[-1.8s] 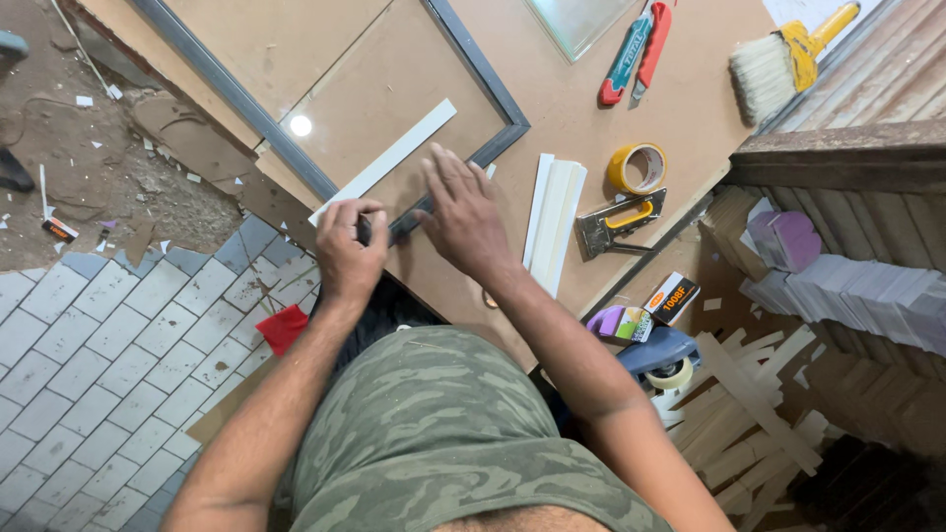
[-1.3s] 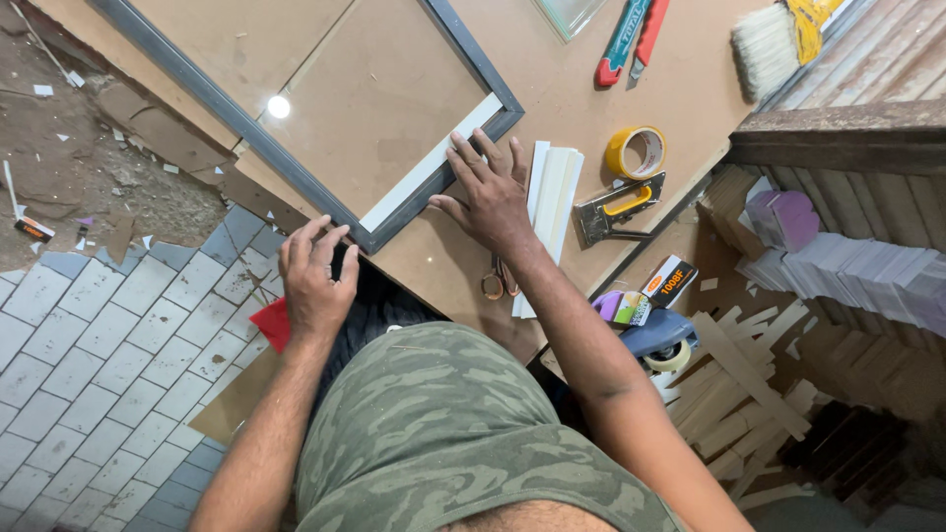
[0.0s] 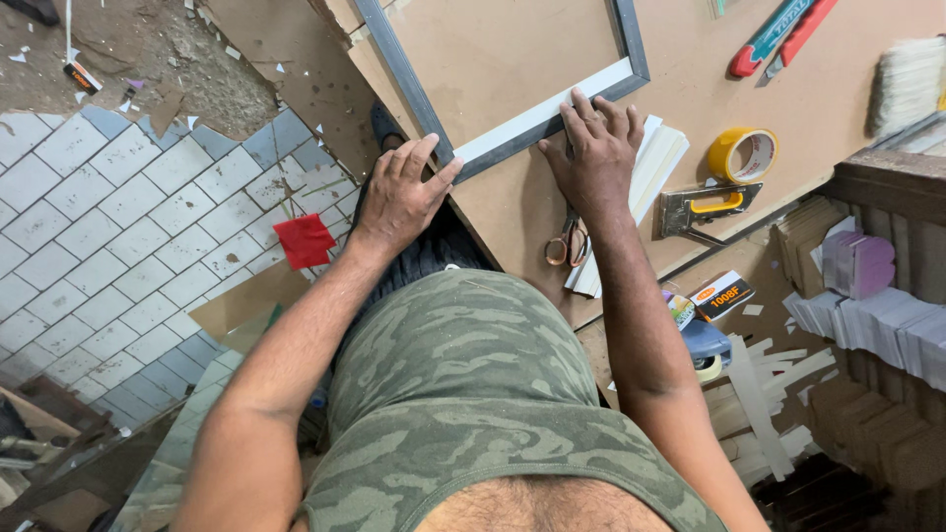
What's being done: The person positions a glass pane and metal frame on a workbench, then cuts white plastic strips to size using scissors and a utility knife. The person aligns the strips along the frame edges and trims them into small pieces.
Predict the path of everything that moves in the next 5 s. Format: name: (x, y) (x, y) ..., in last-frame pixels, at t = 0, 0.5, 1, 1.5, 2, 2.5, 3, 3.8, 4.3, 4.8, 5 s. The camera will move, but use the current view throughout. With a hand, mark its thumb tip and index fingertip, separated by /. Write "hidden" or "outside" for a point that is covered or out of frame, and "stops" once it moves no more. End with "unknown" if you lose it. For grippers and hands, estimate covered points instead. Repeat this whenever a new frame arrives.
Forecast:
single white plastic strip: (542, 111) (539, 113) (543, 110) (590, 22) stops
stack of off-white plastic strips: (647, 185) (647, 185) (647, 185) (645, 205) (654, 203) (655, 205) (671, 213) (676, 409) (618, 252) (557, 164) (525, 128)
thin bunch of white plastic strips: (633, 170) (633, 170) (633, 170) (633, 170) (633, 170) (633, 170) (633, 170) (633, 170) (633, 170) (633, 170) (631, 198)
left hand: (449, 186)/(463, 156) (447, 189)/(459, 160) (459, 185)/(468, 156) (513, 121)/(521, 88) (562, 86)/(580, 26) (571, 64)/(595, 15) (589, 73)/(598, 22) (695, 476)/(763, 430) (659, 285)/(689, 239) (584, 188)/(601, 142) (563, 130)/(570, 87)
right hand: (540, 147)/(562, 105) (533, 143)/(559, 102) (561, 158)/(593, 125) (597, 245)/(633, 240) (615, 242)/(647, 246) (635, 238)/(650, 241) (640, 254)/(659, 247) (633, 417)/(610, 368) (595, 335)/(594, 283) (606, 231)/(607, 210) (611, 224)/(633, 233)

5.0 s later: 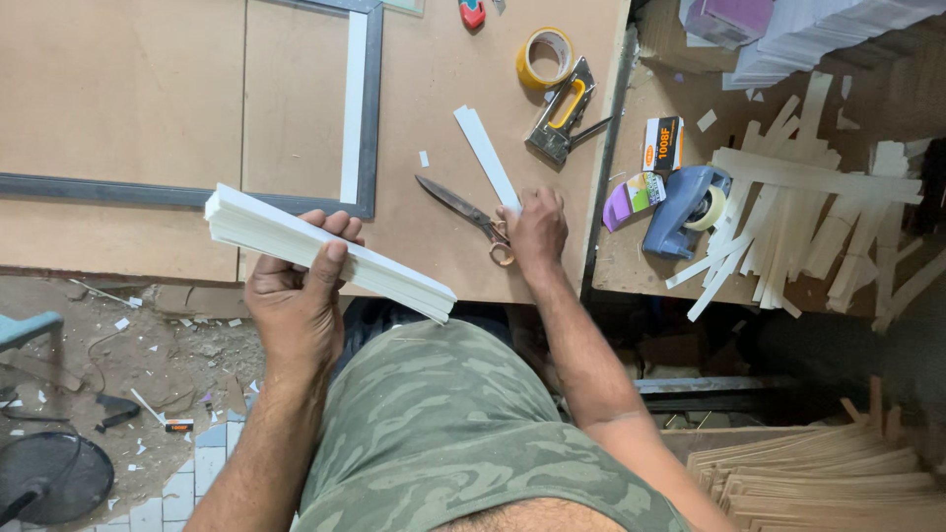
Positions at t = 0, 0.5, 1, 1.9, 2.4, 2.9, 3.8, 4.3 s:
stack of off-white plastic strips: (331, 254) (308, 265) (310, 281) (427, 301) (429, 293) (402, 271) (365, 264) (357, 252)
thin bunch of white plastic strips: (497, 173) (471, 149) (355, 248) hidden hidden hidden hidden hidden
copper-handled scissors: (476, 217) (476, 217) (476, 217) (476, 217) (476, 217) (476, 217) (537, 200) (541, 211)
left hand: (336, 243)/(319, 216) (312, 248)/(301, 222) (340, 267)/(337, 228) (414, 306)/(426, 272) (416, 309)/(430, 274) (405, 302)/(411, 260) (419, 266)/(413, 242) (415, 257)/(411, 221)
right hand: (498, 205)/(520, 193) (484, 205)/(494, 198) (395, 287)/(385, 262) (403, 291)/(393, 270) (401, 284)/(393, 273) (395, 308)/(385, 290) (485, 245)/(518, 207) (452, 255)/(428, 229)

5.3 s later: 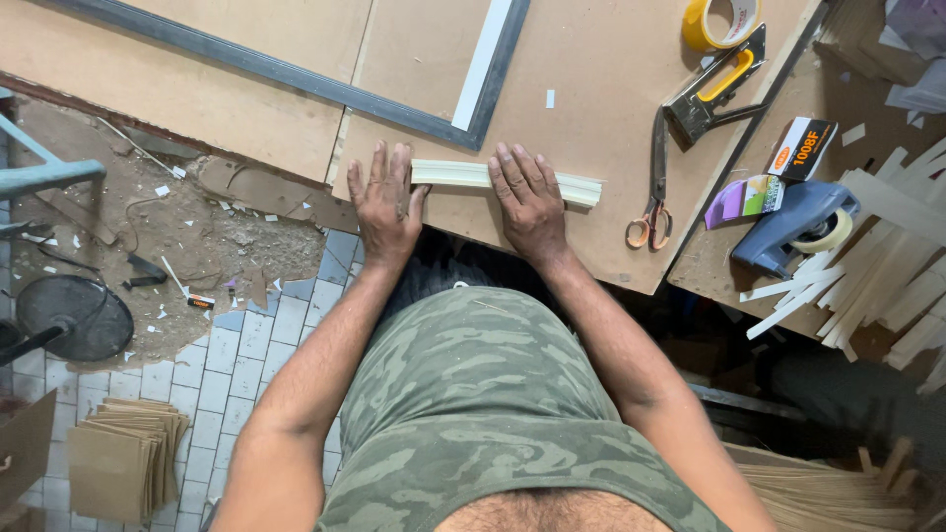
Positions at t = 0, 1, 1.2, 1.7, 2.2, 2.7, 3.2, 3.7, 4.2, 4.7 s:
stack of off-white plastic strips: (495, 177) (493, 178) (497, 175) (493, 173) (506, 178) (521, 178) (531, 180) (524, 180) (502, 184) (488, 181)
left hand: (428, 185)/(406, 140) (419, 181)/(406, 139) (421, 179)/(407, 138) (425, 179)/(414, 140) (425, 183)/(429, 153) (425, 182)/(430, 151) (425, 183)/(429, 155) (426, 183)/(423, 149) (423, 177)/(406, 133) (426, 175)/(409, 129)
right hand: (507, 187)/(491, 156) (507, 196)/(499, 161) (504, 196)/(511, 158) (549, 203)/(571, 162) (563, 201)/(564, 170) (569, 208)/(574, 173) (573, 209)/(620, 167) (575, 212)/(594, 170) (489, 206)/(500, 156) (485, 188)/(481, 153)

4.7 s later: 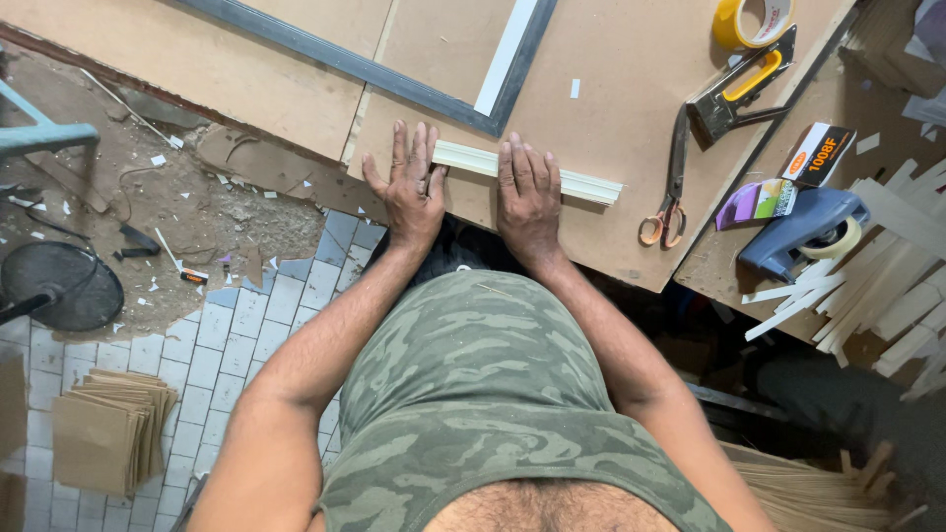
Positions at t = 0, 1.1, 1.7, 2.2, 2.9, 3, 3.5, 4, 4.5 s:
single white plastic strip: (513, 35) (513, 35) (513, 35) (513, 35) (519, 25) (520, 21) (466, 159) (506, 175) (504, 177)
left hand: (446, 160)/(433, 111) (448, 162)/(458, 146) (438, 177)/(440, 152) (432, 175)/(430, 156) (388, 171)/(366, 145) (380, 169)/(359, 144) (460, 166)/(452, 149) (425, 165)/(424, 155) (423, 167)/(417, 155)
right hand: (505, 177)/(505, 141) (559, 185)/(550, 150) (601, 209)/(598, 177) (567, 184)/(582, 153) (495, 81)/(489, 73) (497, 79)/(488, 70) (509, 173)/(493, 150) (611, 190)/(609, 182) (597, 190)/(606, 181)

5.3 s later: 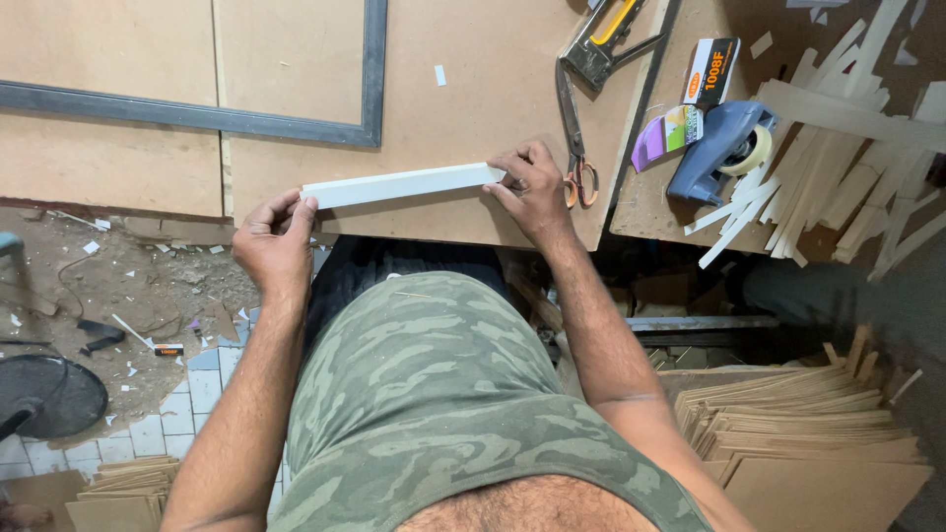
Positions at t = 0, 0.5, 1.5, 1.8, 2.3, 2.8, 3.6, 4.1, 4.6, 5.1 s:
teal and red utility knife: hidden hidden hidden hidden hidden hidden hidden hidden outside (547, 83)
left hand: (308, 199)/(297, 191) (307, 201)/(296, 192) (310, 196)/(303, 193) (310, 196)/(302, 194) (315, 196)/(306, 194) (311, 195)/(305, 193) (492, 192)/(489, 164) (485, 192)/(489, 163) (490, 186)/(490, 158) (492, 187)/(492, 162)
right hand: (486, 189)/(492, 162) (486, 189)/(492, 163) (499, 175)/(508, 165) (497, 174)/(507, 165) (497, 176)/(504, 166) (498, 174)/(505, 165) (497, 171)/(506, 163) (509, 99)/(545, 71) outside (551, 93)/(539, 85)

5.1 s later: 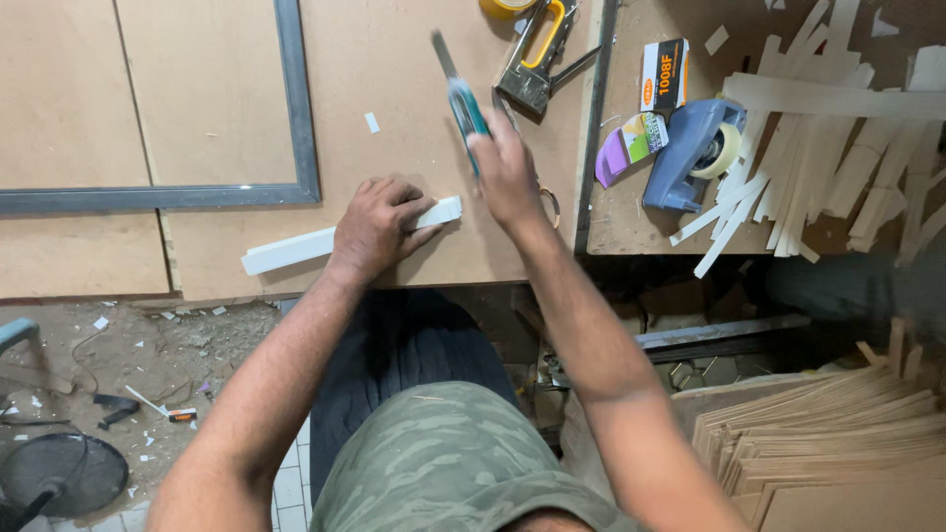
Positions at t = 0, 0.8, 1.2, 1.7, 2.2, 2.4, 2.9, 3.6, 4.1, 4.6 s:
teal and red utility knife: (467, 118) (484, 256) (461, 246) (460, 254) (461, 258) (462, 260) (470, 281) (460, 253) (461, 257) (471, 274)
right hand: (471, 127)/(462, 121) (470, 262)/(486, 219) (454, 247)/(461, 211) (454, 251)/(455, 211) (454, 254)/(455, 214) (455, 257)/(457, 218) (465, 282)/(471, 245) (453, 251)/(457, 212) (454, 254)/(457, 217) (464, 269)/(469, 236)

